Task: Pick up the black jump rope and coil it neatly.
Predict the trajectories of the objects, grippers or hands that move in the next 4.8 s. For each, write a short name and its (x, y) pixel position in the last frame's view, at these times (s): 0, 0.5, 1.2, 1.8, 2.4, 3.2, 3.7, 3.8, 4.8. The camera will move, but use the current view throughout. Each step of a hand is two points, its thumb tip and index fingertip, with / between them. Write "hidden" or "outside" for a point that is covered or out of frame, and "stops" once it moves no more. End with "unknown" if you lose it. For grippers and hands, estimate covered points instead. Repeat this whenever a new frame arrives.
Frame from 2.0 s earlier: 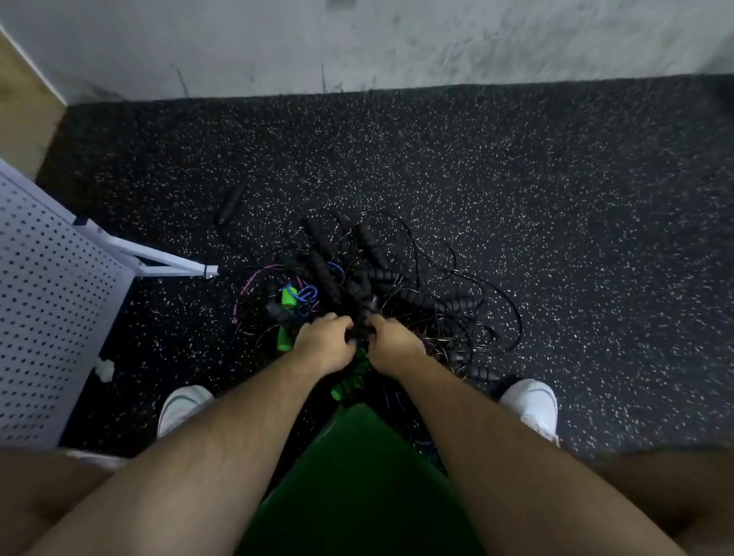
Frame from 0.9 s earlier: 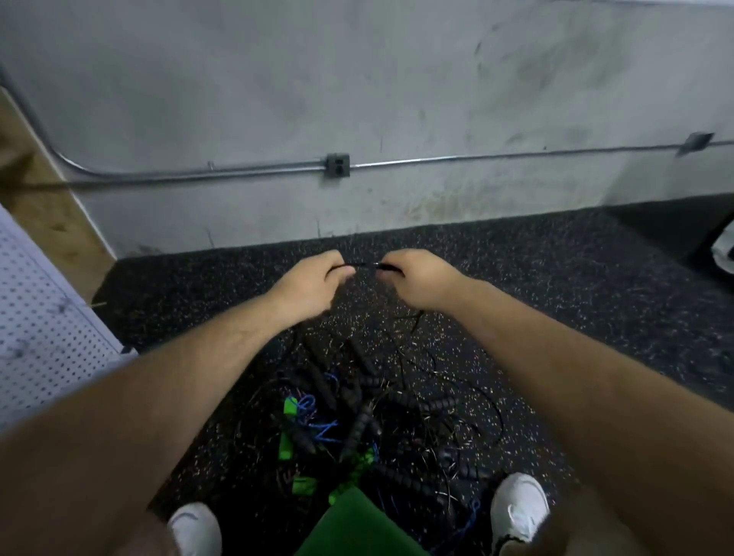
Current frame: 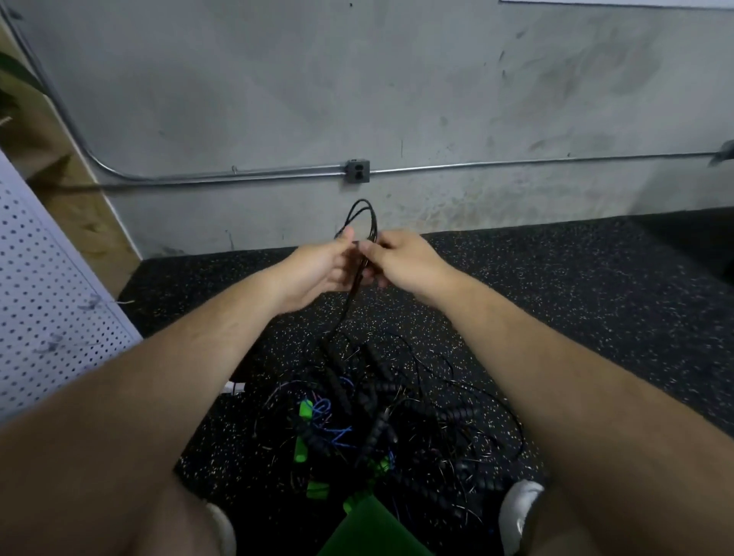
black jump rope with foam handles: (358, 273) (356, 277) (351, 274) (361, 289) (359, 288) (365, 290) (355, 294) (354, 304) (350, 304)
left hand: (356, 235)/(374, 257) (363, 237)/(375, 238) (357, 224)/(372, 232) (358, 253)/(370, 259) (359, 269)/(372, 278) (367, 281)/(376, 278) (357, 231)/(369, 230) (349, 236)/(365, 236) (357, 257)/(354, 270)
right hand: (363, 245)/(362, 258) (349, 289)/(349, 290) (346, 293)/(344, 292) (367, 252)/(361, 261) (366, 233)/(364, 245) (368, 224)/(367, 237) (348, 271)/(348, 276) (352, 253)/(351, 262) (345, 269)/(373, 259)

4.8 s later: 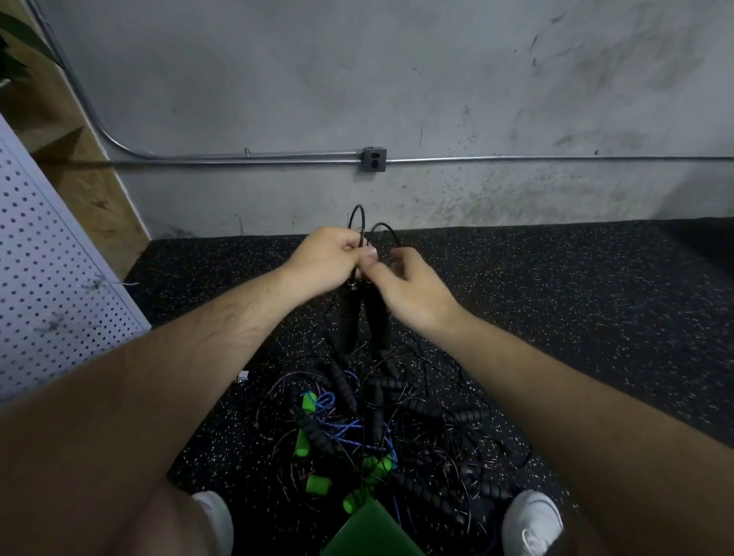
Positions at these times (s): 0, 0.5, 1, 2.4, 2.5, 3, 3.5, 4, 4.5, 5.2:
black jump rope with foam handles: (364, 300) (364, 294) (361, 318) (347, 266) (345, 266) (324, 262) (350, 292) (358, 293) (364, 308) (339, 285)
left hand: (374, 250)/(370, 264) (329, 244)/(338, 277) (357, 340)/(368, 279) (352, 280)/(366, 234) (348, 277)/(361, 232) (325, 278)/(339, 234) (345, 313)/(375, 272) (352, 315)/(352, 258) (363, 327)/(369, 272) (334, 307)/(337, 257)
right hand: (361, 262)/(391, 253) (361, 331)/(384, 284) (359, 340)/(369, 295) (286, 327)/(299, 296) (266, 320)/(275, 293) (324, 309)/(328, 328) (386, 288)/(405, 309) (384, 291)/(388, 288) (405, 267)/(396, 262) (362, 310)/(382, 328)

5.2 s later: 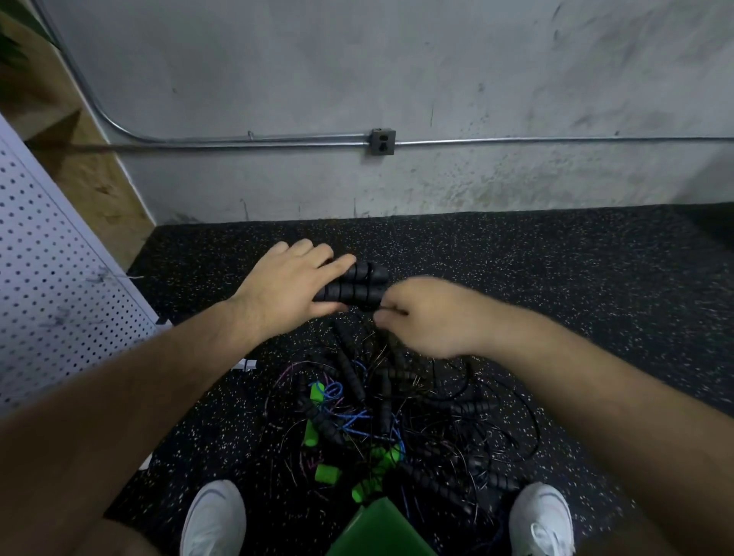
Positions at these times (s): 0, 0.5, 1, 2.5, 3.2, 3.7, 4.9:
black jump rope with foam handles: (350, 284) (383, 290) (363, 284) (405, 319) (361, 253) (418, 298) (368, 263)
left hand: (344, 305)/(347, 252) (383, 318)/(386, 257) (357, 307)/(359, 253) (405, 349)/(409, 293) (349, 275)/(358, 214) (391, 329)/(405, 265) (334, 291)/(346, 237)
right hand: (375, 312)/(395, 332) (400, 301)/(397, 318) (373, 306)/(383, 334) (418, 279)/(421, 281) (370, 293)/(379, 318) (419, 288)/(423, 288) (339, 364)/(349, 387)

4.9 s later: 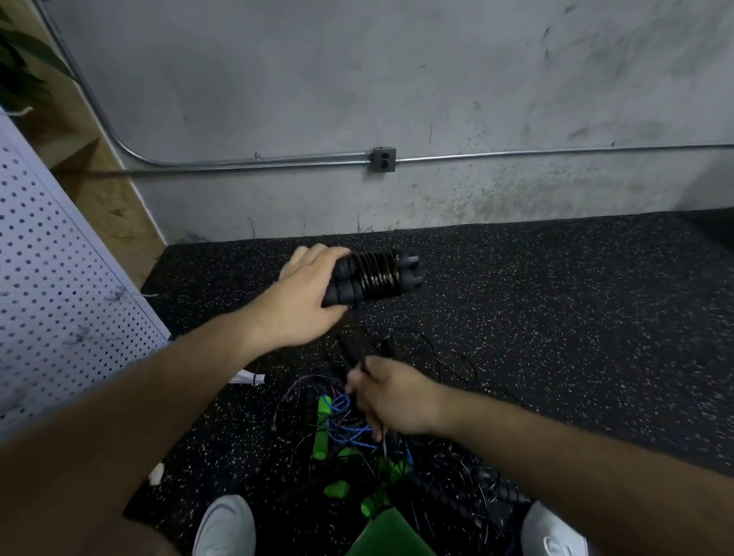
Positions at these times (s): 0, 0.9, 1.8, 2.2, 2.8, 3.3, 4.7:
black jump rope with foam handles: (369, 277) (417, 328) (357, 245) (365, 244) (375, 242) (380, 249) (382, 295)
left hand: (339, 305)/(349, 253) (392, 365)/(406, 294) (357, 264)/(345, 218) (356, 256)/(359, 213) (364, 255)/(362, 210) (379, 262)/(365, 216) (366, 300)/(374, 274)
right hand: (344, 374)/(354, 396) (413, 342)/(415, 355) (370, 271)/(372, 245) (400, 250)/(386, 225) (402, 290)/(407, 298) (394, 287)/(399, 298) (398, 238)/(393, 247)

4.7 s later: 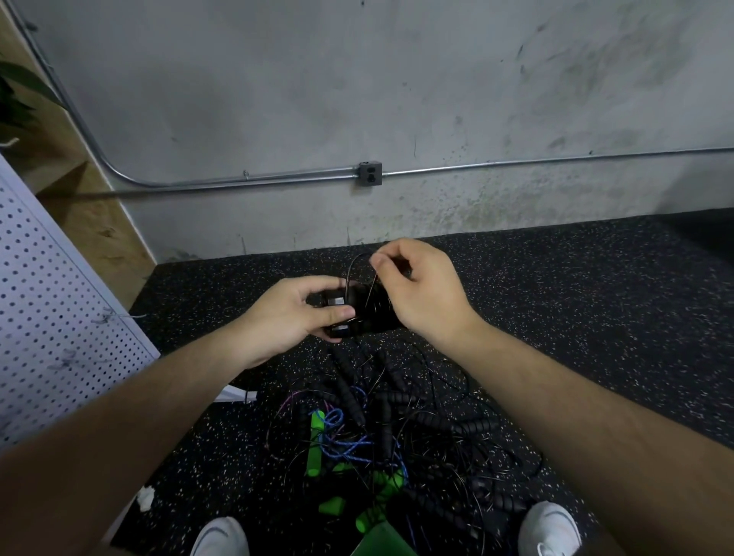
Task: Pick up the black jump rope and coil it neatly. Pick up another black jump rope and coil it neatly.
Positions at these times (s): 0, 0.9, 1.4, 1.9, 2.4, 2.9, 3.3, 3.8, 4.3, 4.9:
black jump rope with foam handles: (366, 308) (275, 295) (226, 399) (217, 443) stops
black jump rope with foam handles: hidden hidden hidden hidden hidden (332, 444) (345, 380) (396, 300) (397, 305) (364, 288)
left hand: (350, 314)/(357, 288) (261, 323)/(264, 273) (217, 417)/(224, 383) (219, 453)/(217, 421) (320, 470)/(319, 436) (328, 446)/(325, 441) (326, 372)/(319, 389) (364, 219)/(378, 231) (405, 287)/(409, 290) (353, 214)/(360, 209)
right hand: (378, 252)/(374, 261) (290, 318)/(286, 280) (238, 408)/(237, 385) (230, 438)/(225, 417) (318, 464)/(317, 440) (338, 433)/(340, 439) (363, 354)/(366, 363) (411, 273)/(405, 292) (420, 221)/(412, 217) (352, 291)/(356, 302)

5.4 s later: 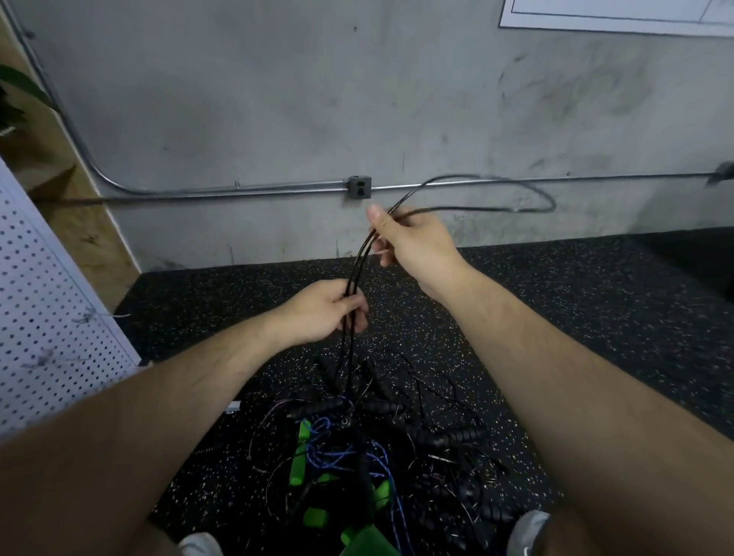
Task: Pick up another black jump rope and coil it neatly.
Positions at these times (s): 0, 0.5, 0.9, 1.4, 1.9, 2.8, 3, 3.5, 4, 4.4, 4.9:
black jump rope with foam handles: (360, 281) (355, 287) (359, 306) (360, 339) (350, 330) (352, 342) (352, 346) (362, 333) (358, 343) (358, 337) (362, 327)
left hand: (359, 296)/(367, 309) (359, 239)/(369, 244) (357, 281)/(362, 299) (369, 301)/(370, 321) (352, 303)/(353, 324) (352, 304)/(355, 323) (364, 302)/(361, 322) (362, 292)/(368, 312) (369, 287)/(372, 308) (367, 286)/(371, 305) (362, 287)/(367, 309)
right hand: (370, 213)/(371, 231) (349, 274)/(354, 287) (366, 242)/(364, 259) (363, 293)/(362, 298) (417, 293)/(412, 263) (440, 279)/(429, 266) (388, 317)/(376, 289) (471, 231)/(457, 212) (389, 260)/(382, 264) (388, 279)/(365, 248) (435, 232)/(413, 209)

